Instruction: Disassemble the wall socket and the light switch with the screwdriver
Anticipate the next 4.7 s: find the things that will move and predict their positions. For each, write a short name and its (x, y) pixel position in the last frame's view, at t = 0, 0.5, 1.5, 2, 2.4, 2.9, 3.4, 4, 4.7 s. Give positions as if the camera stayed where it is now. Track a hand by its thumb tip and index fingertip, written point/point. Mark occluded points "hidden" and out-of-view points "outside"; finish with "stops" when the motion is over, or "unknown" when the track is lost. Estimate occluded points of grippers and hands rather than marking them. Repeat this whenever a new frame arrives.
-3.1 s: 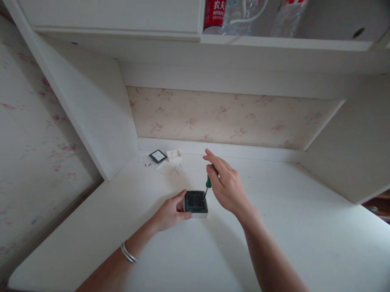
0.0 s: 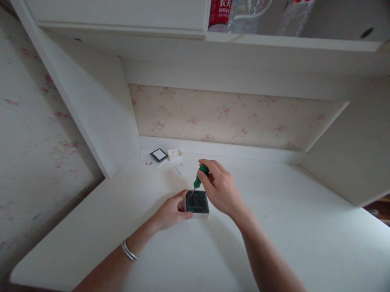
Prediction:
left hand: (194, 216)/(193, 194) (188, 192)/(186, 177) (199, 168)/(203, 171) (204, 169)/(194, 165) (204, 168)/(189, 164) (192, 174)/(192, 169) (203, 176)/(204, 168) (207, 175)/(191, 165) (203, 179)/(196, 166)
right hand: (203, 172)/(198, 162) (199, 174)/(198, 158) (205, 224)/(203, 187) (205, 224)/(203, 189) stops

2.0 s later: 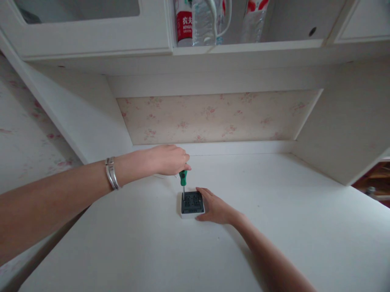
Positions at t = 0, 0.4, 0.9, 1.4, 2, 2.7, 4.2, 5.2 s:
left hand: (190, 169)/(182, 166) (190, 168)/(178, 166) (179, 175)/(180, 170) (189, 176)/(191, 169) (193, 174)/(179, 167) (190, 178)/(185, 167) (190, 174)/(190, 166) (183, 177)/(190, 171)

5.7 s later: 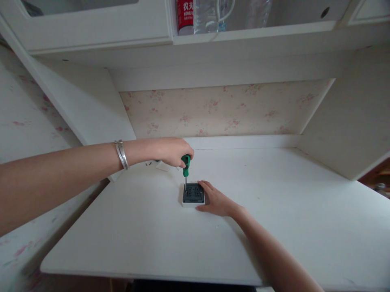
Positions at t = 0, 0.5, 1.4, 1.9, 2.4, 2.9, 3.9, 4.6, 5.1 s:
left hand: (187, 168)/(189, 163) (185, 162)/(194, 160) (192, 167)/(191, 158) (191, 168)/(192, 158) (192, 163)/(191, 155) (187, 163)/(188, 157) (189, 162)/(187, 161) (187, 169)/(185, 164) (190, 159)/(180, 159)

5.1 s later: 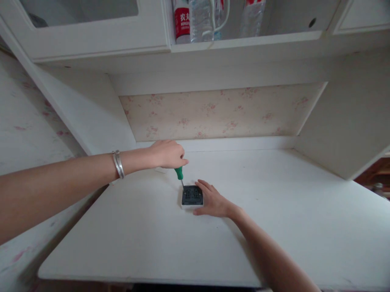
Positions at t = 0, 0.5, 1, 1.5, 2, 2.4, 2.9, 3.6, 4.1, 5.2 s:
green-handled screwdriver: (179, 173) (197, 180) (213, 186) (209, 187) stops
left hand: (188, 162)/(179, 161) (202, 160)/(190, 160) (187, 204)/(186, 180) (185, 209)/(184, 183) (183, 211)/(185, 187) (184, 212)/(184, 189) stops
right hand: (196, 215)/(196, 182) (185, 183)/(188, 166) (203, 197)/(208, 186) (201, 209)/(204, 188) (201, 209)/(201, 187) (199, 210)/(199, 187) (198, 211)/(199, 187) (197, 210)/(199, 187) (198, 209)/(200, 187) (198, 206)/(203, 186)

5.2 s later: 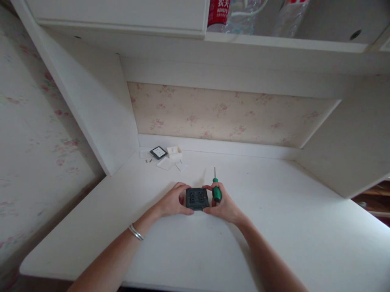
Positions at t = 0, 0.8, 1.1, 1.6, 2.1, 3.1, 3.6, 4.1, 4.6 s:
green-handled screwdriver: (216, 188) (218, 186) (228, 174) (196, 172) (193, 173) (182, 176) stops
right hand: (205, 210)/(212, 189) (209, 194)/(213, 185) (219, 171)/(223, 168) (197, 163)/(201, 162) (193, 167)/(197, 163) (178, 171)/(183, 170) (181, 171)/(183, 166) (183, 176)/(178, 167) (182, 172)/(182, 167)

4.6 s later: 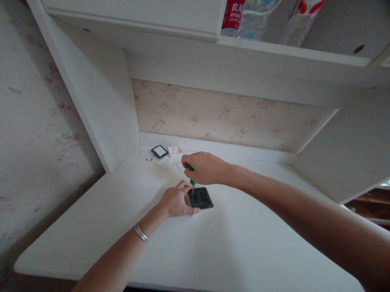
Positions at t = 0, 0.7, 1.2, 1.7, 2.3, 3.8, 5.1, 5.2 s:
green-handled screwdriver: (192, 178) (225, 165) (219, 204) (219, 211) (219, 211) (219, 211) (219, 211) hidden
dark square socket module: (200, 198) (197, 190) (199, 191) (199, 191) stops
left hand: (199, 212)/(194, 190) (194, 204)/(190, 183) (195, 205)/(191, 183) (197, 206)/(194, 183) (199, 202)/(191, 177) (195, 194)/(192, 188) (196, 191)/(195, 192) (199, 191)/(199, 192)
right hand: (188, 173)/(187, 168) (233, 170)/(233, 164) (221, 207)/(220, 203) (213, 184)/(207, 184) (213, 189)/(208, 185) (212, 193)/(207, 187) stops

